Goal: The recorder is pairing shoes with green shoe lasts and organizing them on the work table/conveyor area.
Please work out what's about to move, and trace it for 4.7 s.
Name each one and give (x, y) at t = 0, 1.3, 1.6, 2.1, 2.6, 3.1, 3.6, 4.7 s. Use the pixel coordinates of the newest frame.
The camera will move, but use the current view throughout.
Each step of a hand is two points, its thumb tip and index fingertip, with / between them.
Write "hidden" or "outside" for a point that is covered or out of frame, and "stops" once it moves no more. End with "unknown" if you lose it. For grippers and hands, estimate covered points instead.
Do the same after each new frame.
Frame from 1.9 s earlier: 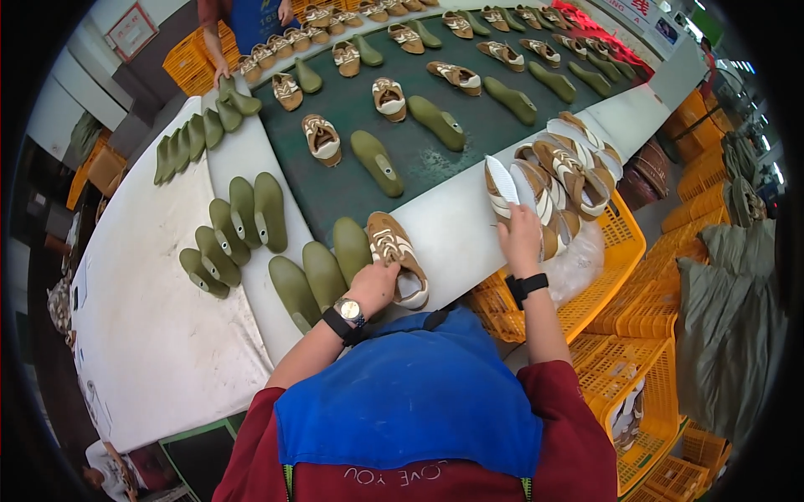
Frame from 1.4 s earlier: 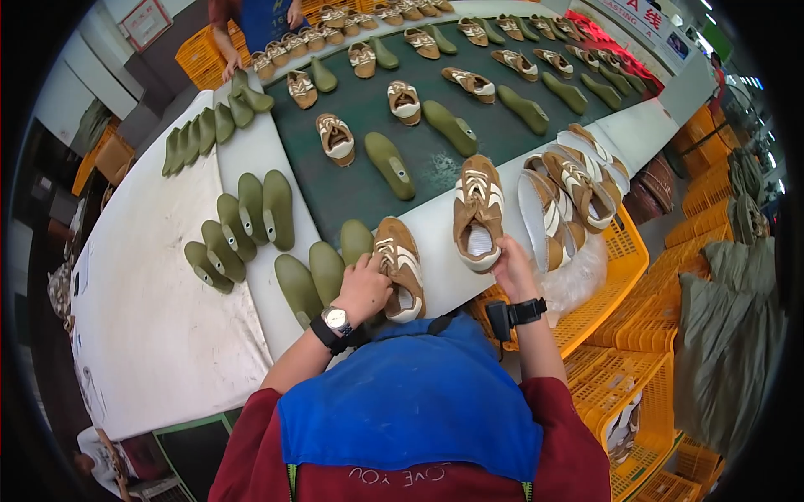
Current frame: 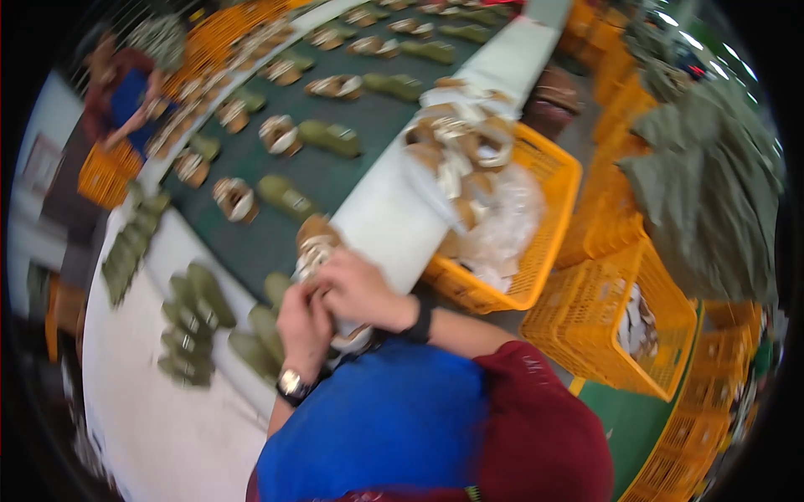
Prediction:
brown and white sneaker: (324, 270) (326, 270) (307, 274) (307, 274) (307, 274) hidden hidden hidden
brown and white sneaker: (425, 189) (425, 189) (428, 179) (279, 258) (271, 274) (268, 284) (271, 287) (316, 276)
left hand: (317, 294)/(309, 286) (323, 322)/(313, 293) (329, 332)/(320, 308) (331, 286)/(299, 256) (305, 301)/(288, 265) (296, 294)/(274, 270) (289, 290)/(280, 280) (332, 310)/(339, 297)
right hand: (327, 289)/(327, 284) (389, 252)/(377, 240) (455, 189)/(462, 170) (354, 292)/(338, 281) (324, 268)/(309, 244) (322, 271)/(301, 250) (321, 274)/(307, 269) (360, 250)/(354, 225)

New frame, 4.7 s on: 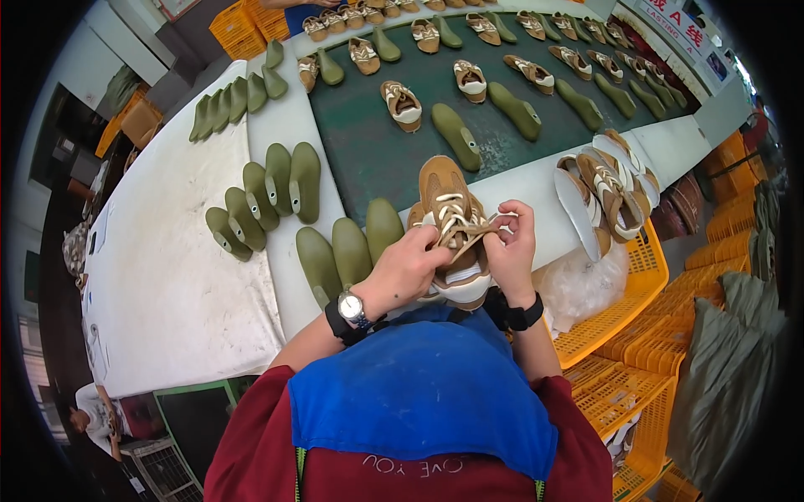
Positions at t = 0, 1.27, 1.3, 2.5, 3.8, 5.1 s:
brown and white sneaker: (433, 274) (433, 274) (433, 274) (433, 274) (433, 274) (424, 244)
brown and white sneaker: (454, 231) (512, 210) stops
brown and white sneaker: (580, 208) (494, 212) (502, 212) (502, 205) (486, 209) (529, 213)
left hand: (434, 267)/(448, 260) (493, 253)/(458, 194) (496, 249)/(452, 188) (479, 223)/(475, 209) (478, 248)/(495, 233) (444, 291)/(441, 267)
right hand: (489, 231)/(500, 207) (517, 273)/(524, 251) (489, 294)/(495, 266) (512, 231)/(501, 218) (525, 209)/(530, 187) (584, 219)/(591, 195)

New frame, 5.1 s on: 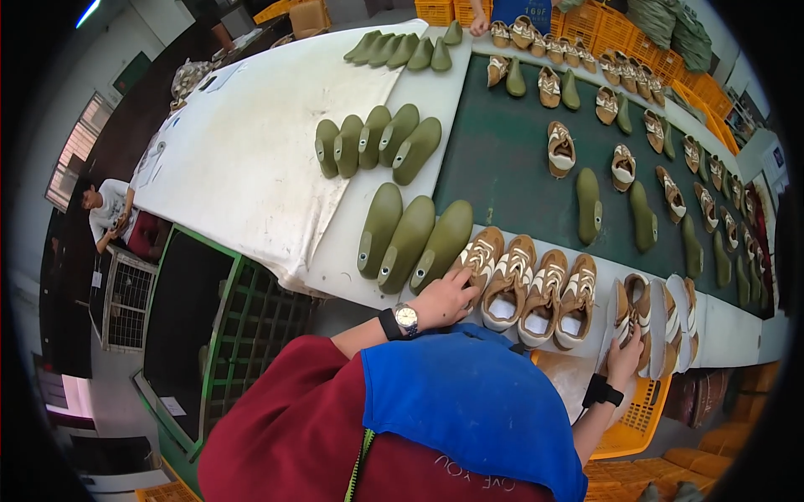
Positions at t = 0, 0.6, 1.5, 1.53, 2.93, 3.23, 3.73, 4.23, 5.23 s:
brown and white sneaker: (621, 324) (495, 245) (508, 261) (516, 266) (515, 271) (570, 264) (612, 305) (560, 295) (607, 292)
left hand: (464, 312)/(476, 291) (500, 285)/(486, 222) (489, 242)/(510, 251) (495, 244)/(511, 244) (488, 285)/(504, 288) (479, 263)/(493, 232) (454, 297)/(472, 268) outside (419, 279)/(433, 248)
right hand: (617, 341)/(638, 325) (519, 276)/(529, 253) (518, 289)/(537, 262) (523, 290)/(542, 263) (548, 278)/(562, 265) (589, 278)/(598, 263) (628, 315)/(642, 303) (585, 299)/(595, 282) (621, 305)/(634, 293)

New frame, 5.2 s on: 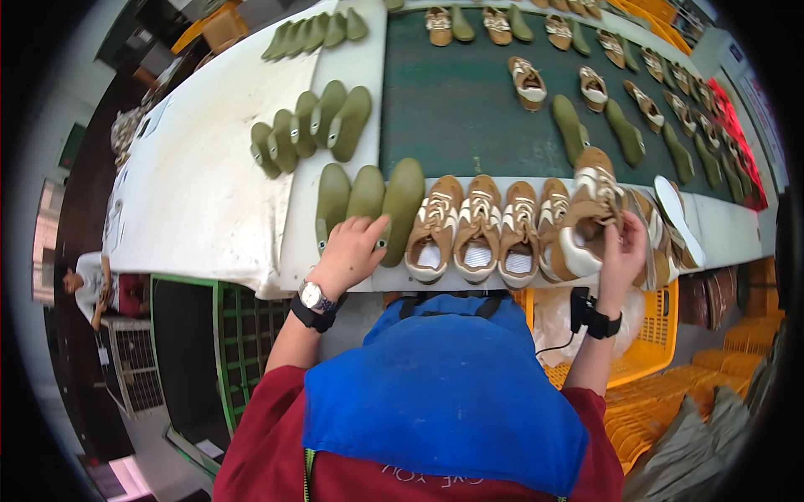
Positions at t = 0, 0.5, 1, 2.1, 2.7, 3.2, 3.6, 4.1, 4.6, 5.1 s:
brown and white sneaker: (588, 216) (440, 228) (449, 228) (437, 227) (395, 194) (441, 221) (441, 221) (444, 219) (440, 223) (435, 219)
brown and white sneaker: (630, 237) (630, 237) (622, 228) (599, 237) stops
brown and white sneaker: hidden (655, 240) (649, 239) (626, 228) (623, 226) (627, 230) (621, 237) stops
brown and white sneaker: (678, 222) (678, 222) (678, 222) (678, 222) (678, 222) (678, 222) (678, 222) (678, 222) (662, 218) (663, 215)
left hand: (385, 251)/(390, 215) (416, 252)/(440, 225) (418, 252)/(438, 223) (412, 244)/(404, 223) (365, 215)/(360, 197) (417, 238)/(411, 216) (419, 235)/(415, 213) (418, 230)/(414, 211) (410, 239)/(403, 220) (401, 243)/(393, 223)
right hand: (607, 226)/(617, 211) (487, 240)/(486, 214) (622, 256)/(654, 230) (618, 250)/(642, 229) (605, 257)/(639, 227) (602, 257)/(636, 225) (618, 235)/(636, 226) (625, 243)/(643, 231) (652, 243)/(675, 219) (650, 249)/(672, 220)

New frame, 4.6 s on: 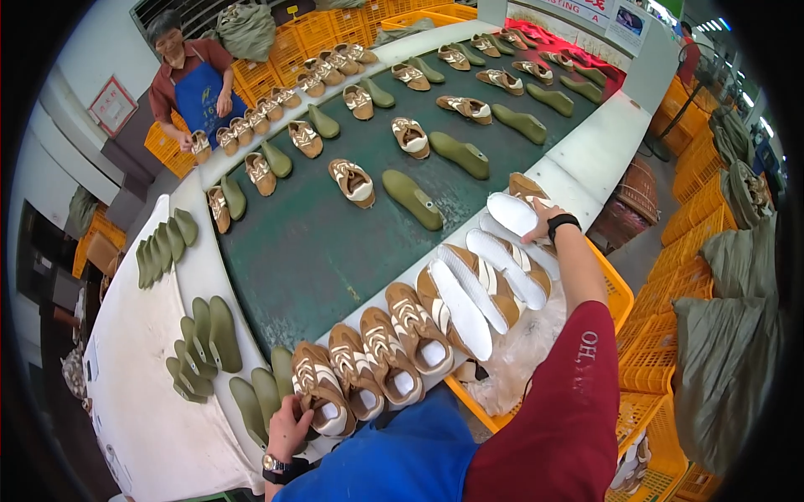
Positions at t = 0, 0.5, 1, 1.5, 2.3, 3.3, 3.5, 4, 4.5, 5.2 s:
brown and white sneaker: (521, 245) (519, 240) (542, 241) (725, 398) hidden hidden hidden hidden hidden hidden
brown and white sneaker: (521, 213) (522, 208) (553, 207) (695, 342) hidden hidden hidden hidden hidden hidden
green shoe last: (247, 410) (247, 410) (247, 410) (247, 410) (247, 410) (243, 415) (250, 402) (265, 397) (240, 412) (267, 280)
green shoe last: (284, 373) (284, 373) (284, 373) (284, 373) (284, 373) (282, 397) (307, 381) (316, 376) (292, 383) (354, 232)
left hand: (311, 412)/(298, 400) (308, 417)/(294, 406) (307, 410)/(294, 401) (285, 387)/(281, 374) (287, 410)/(279, 387) (277, 437)/(257, 419) (296, 427)/(277, 407) (299, 418)/(266, 395) (238, 425)/(231, 399) (267, 282)/(253, 268)
right hand: (526, 246)/(536, 198) (530, 248)/(535, 201) (554, 228)/(567, 202) (692, 365)/(714, 390) (567, 378)/(576, 357) (277, 430)/(271, 414) (312, 429)/(308, 405) (320, 421)/(318, 406) (291, 379)/(291, 377) (358, 227)/(359, 227)

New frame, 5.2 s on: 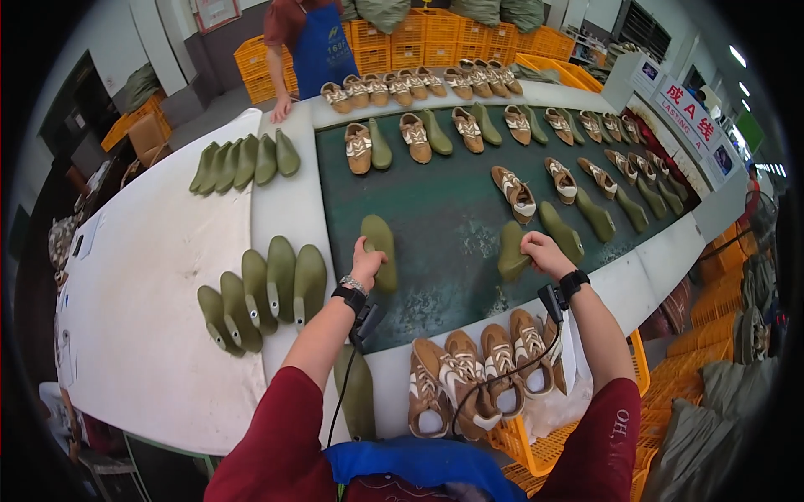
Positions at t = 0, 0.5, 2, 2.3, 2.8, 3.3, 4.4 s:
brown and white sneaker: (560, 351) (560, 351) (490, 341) (467, 406) (475, 375) (468, 368) (439, 359)
green shoe last: (378, 252) (396, 230) (429, 273) stops
green shoe last: (511, 251) (508, 238) (533, 257) stops
left hand: (383, 255)/(366, 234) (414, 265)/(402, 240) (473, 354)/(504, 337) (483, 402)/(501, 380) (472, 428)/(460, 350) (442, 414)/(445, 392) (404, 369)/(405, 348)
right hand: (520, 250)/(521, 250) (525, 267)/(518, 265) (610, 409)/(604, 390) (483, 415)/(507, 372) (488, 427)/(512, 400) (482, 424)/(494, 406) (423, 445)/(434, 431)

